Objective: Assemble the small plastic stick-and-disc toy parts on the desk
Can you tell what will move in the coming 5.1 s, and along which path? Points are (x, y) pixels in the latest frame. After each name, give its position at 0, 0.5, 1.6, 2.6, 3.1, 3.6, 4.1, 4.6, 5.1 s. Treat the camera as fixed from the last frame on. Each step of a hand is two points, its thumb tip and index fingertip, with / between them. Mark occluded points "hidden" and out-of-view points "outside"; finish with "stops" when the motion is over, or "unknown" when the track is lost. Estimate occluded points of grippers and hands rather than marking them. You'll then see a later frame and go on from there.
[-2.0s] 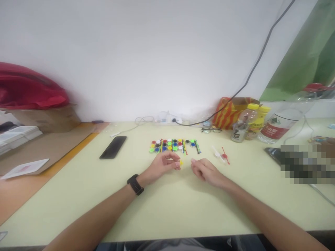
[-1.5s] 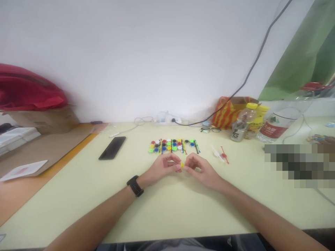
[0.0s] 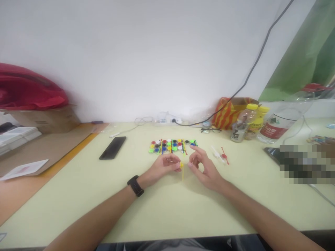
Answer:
right hand: (190, 166)/(188, 150) (185, 169)/(192, 171) (189, 165)/(198, 174) (189, 161)/(194, 176) (189, 159)/(197, 171) (184, 167)/(187, 167) (189, 163)/(200, 177) (184, 168)/(187, 170) (191, 160)/(198, 175)

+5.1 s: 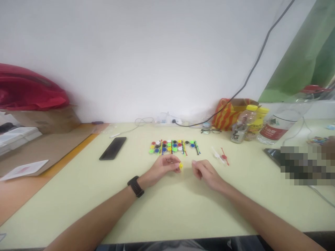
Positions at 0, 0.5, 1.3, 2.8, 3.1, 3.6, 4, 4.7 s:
left hand: (181, 166)/(181, 164) (182, 168)/(182, 166) (182, 165)/(179, 169) (182, 163)/(178, 171) stops
right hand: (191, 160)/(198, 176) (184, 168)/(187, 170) (206, 157)/(204, 150) (196, 159)/(197, 156) (198, 156)/(200, 153) (195, 156)/(196, 149) (195, 157)/(195, 149) (195, 157)/(196, 152)

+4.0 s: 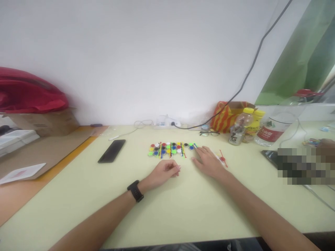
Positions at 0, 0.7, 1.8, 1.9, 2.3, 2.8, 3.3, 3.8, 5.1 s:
blue plastic stick: hidden hidden (199, 142) (199, 142) (196, 148) (196, 148) (198, 149) (199, 148) (183, 170)
blue plastic disc: (191, 148) (191, 148) (191, 148) (191, 148) (191, 148) (191, 148) (191, 148) (192, 148) (180, 171)
left hand: (182, 167)/(178, 174) (182, 167)/(178, 174) (181, 168)/(178, 174) (181, 168)/(178, 174) (182, 168)/(178, 174) (182, 168)/(178, 175) (182, 168)/(178, 175) (181, 167)/(177, 174) (185, 175)/(182, 173)
right hand: (194, 159)/(194, 151) (194, 159)/(195, 155) (204, 148)/(198, 146) (204, 147)/(197, 145) (196, 150)/(193, 149) (197, 151)/(195, 154) (203, 151)/(198, 149) (203, 151)/(198, 152) (187, 173)/(188, 174)

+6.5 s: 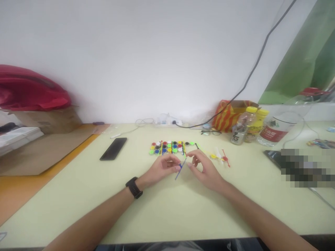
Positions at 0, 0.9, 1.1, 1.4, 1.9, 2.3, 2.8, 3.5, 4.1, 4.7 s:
right hand: (190, 164)/(187, 159) (184, 168)/(187, 169) (187, 166)/(186, 161) (190, 164)/(198, 178) (185, 167)/(187, 169) (191, 161)/(194, 172) (184, 168)/(187, 169) (186, 166)/(192, 170) (190, 164)/(190, 167) (185, 168)/(187, 170)

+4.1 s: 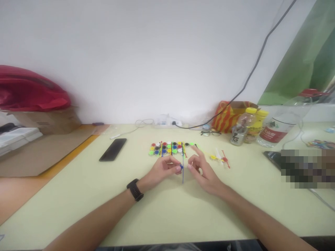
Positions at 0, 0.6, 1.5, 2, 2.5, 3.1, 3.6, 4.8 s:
blue plastic stick: (183, 168) (183, 170) (183, 169) (183, 168) (183, 169) (183, 169) (183, 168) (190, 163)
blue plastic disc: (182, 167) (183, 169) (183, 169) (182, 168) (183, 169) (182, 168) (182, 167) (191, 164)
right hand: (190, 165)/(189, 168) (184, 169)/(187, 171) (185, 169)/(188, 171) (189, 165)/(187, 161) (185, 168)/(190, 170) (189, 164)/(189, 151) (187, 165)/(193, 173) (193, 166)/(192, 167)

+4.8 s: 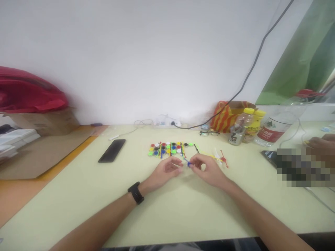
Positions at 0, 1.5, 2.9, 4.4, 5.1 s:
blue plastic stick: (189, 164) hidden (218, 159) stops
blue plastic disc: (189, 165) hidden (217, 159) stops
black plastic stick: (197, 149) (197, 149) (193, 145) (197, 165) (177, 174)
black plastic disc: (186, 145) (186, 145) (186, 145) (191, 168) (178, 173)
left hand: (183, 171)/(182, 165) (183, 172)/(182, 170) (181, 166)/(181, 166) (182, 174)/(180, 162) (185, 180)/(185, 175)
right hand: (192, 166)/(191, 167) (201, 158)/(201, 162) (192, 157)/(190, 153) (197, 158)/(206, 169) (186, 178)/(187, 176)

